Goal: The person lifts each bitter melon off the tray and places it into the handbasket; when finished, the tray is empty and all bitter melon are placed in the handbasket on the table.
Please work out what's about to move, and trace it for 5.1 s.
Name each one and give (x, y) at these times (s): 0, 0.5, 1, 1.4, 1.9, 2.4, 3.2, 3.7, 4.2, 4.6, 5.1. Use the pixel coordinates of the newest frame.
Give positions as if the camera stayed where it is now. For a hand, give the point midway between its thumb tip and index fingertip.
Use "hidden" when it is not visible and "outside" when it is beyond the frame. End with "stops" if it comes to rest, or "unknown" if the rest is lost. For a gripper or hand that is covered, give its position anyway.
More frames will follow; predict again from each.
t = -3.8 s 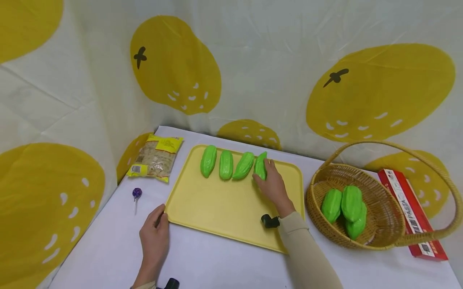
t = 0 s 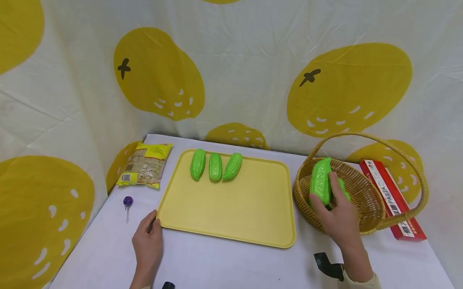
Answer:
green bitter melon: (320, 182) (333, 190) (328, 194) (327, 195) (327, 195) (326, 202) stops
right hand: (327, 183) (340, 190) (334, 193) (333, 194) (335, 192) (321, 177) (267, 164) (246, 166) (242, 164) stops

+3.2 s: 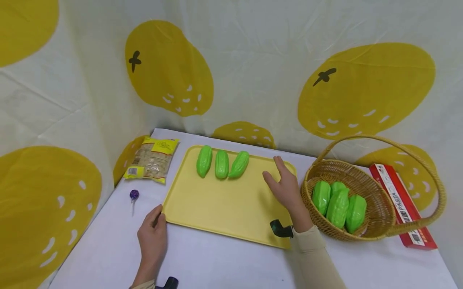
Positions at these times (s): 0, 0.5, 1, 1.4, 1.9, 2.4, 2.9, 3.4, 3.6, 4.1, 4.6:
green bitter melon: (239, 165) (239, 165) (239, 164) (237, 162) (237, 163) (240, 165) (244, 163) (248, 163) (250, 162) (256, 162) (263, 163)
right hand: (275, 164) (253, 165) (248, 163) (244, 160) (245, 161) (249, 163) (253, 161) (258, 161) (260, 160) (266, 161) (274, 163)

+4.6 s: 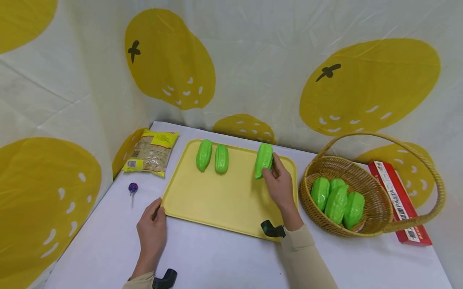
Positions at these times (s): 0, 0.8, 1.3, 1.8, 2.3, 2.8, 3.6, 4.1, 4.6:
green bitter melon: (264, 160) (284, 162) (300, 165) (315, 173) (326, 179) (322, 180) (320, 182) stops
right hand: (274, 159) (296, 162) (312, 166) (329, 173) (340, 179) (335, 180) (333, 180) (329, 179) (329, 180)

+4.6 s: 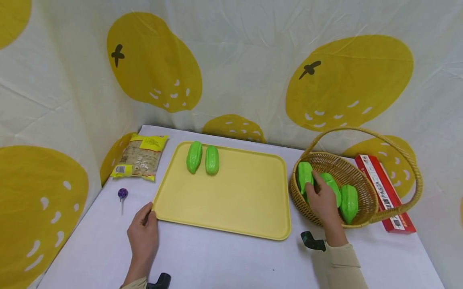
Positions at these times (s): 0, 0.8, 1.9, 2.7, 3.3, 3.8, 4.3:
right hand: (317, 175) (306, 163) (255, 159) (238, 160) (229, 160) (223, 161) (219, 159)

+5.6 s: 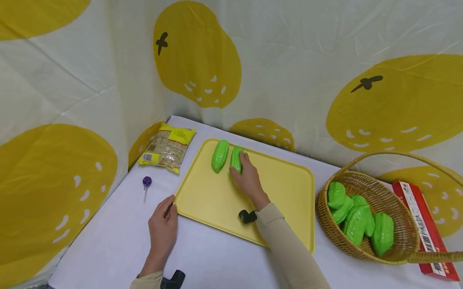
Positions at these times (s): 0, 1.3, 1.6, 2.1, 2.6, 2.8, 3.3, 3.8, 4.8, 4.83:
green bitter melon: (237, 160) (239, 160) (240, 160) (242, 160) (245, 163) (249, 165) (255, 166) (261, 168) (282, 172) (284, 173)
right hand: (240, 159) (244, 160) (245, 160) (247, 161) (251, 165) (254, 167) (260, 168) (267, 170) (291, 177) (292, 177)

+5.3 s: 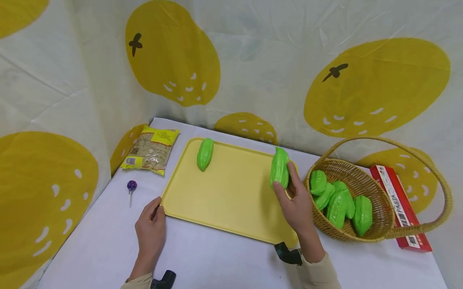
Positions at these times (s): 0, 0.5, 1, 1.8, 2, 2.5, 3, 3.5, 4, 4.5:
green bitter melon: (280, 169) (289, 171) (302, 175) (314, 182) (318, 184) (326, 188) (333, 192) stops
right hand: (288, 173) (298, 176) (310, 180) (324, 185) (327, 187) (335, 189) (343, 192) stops

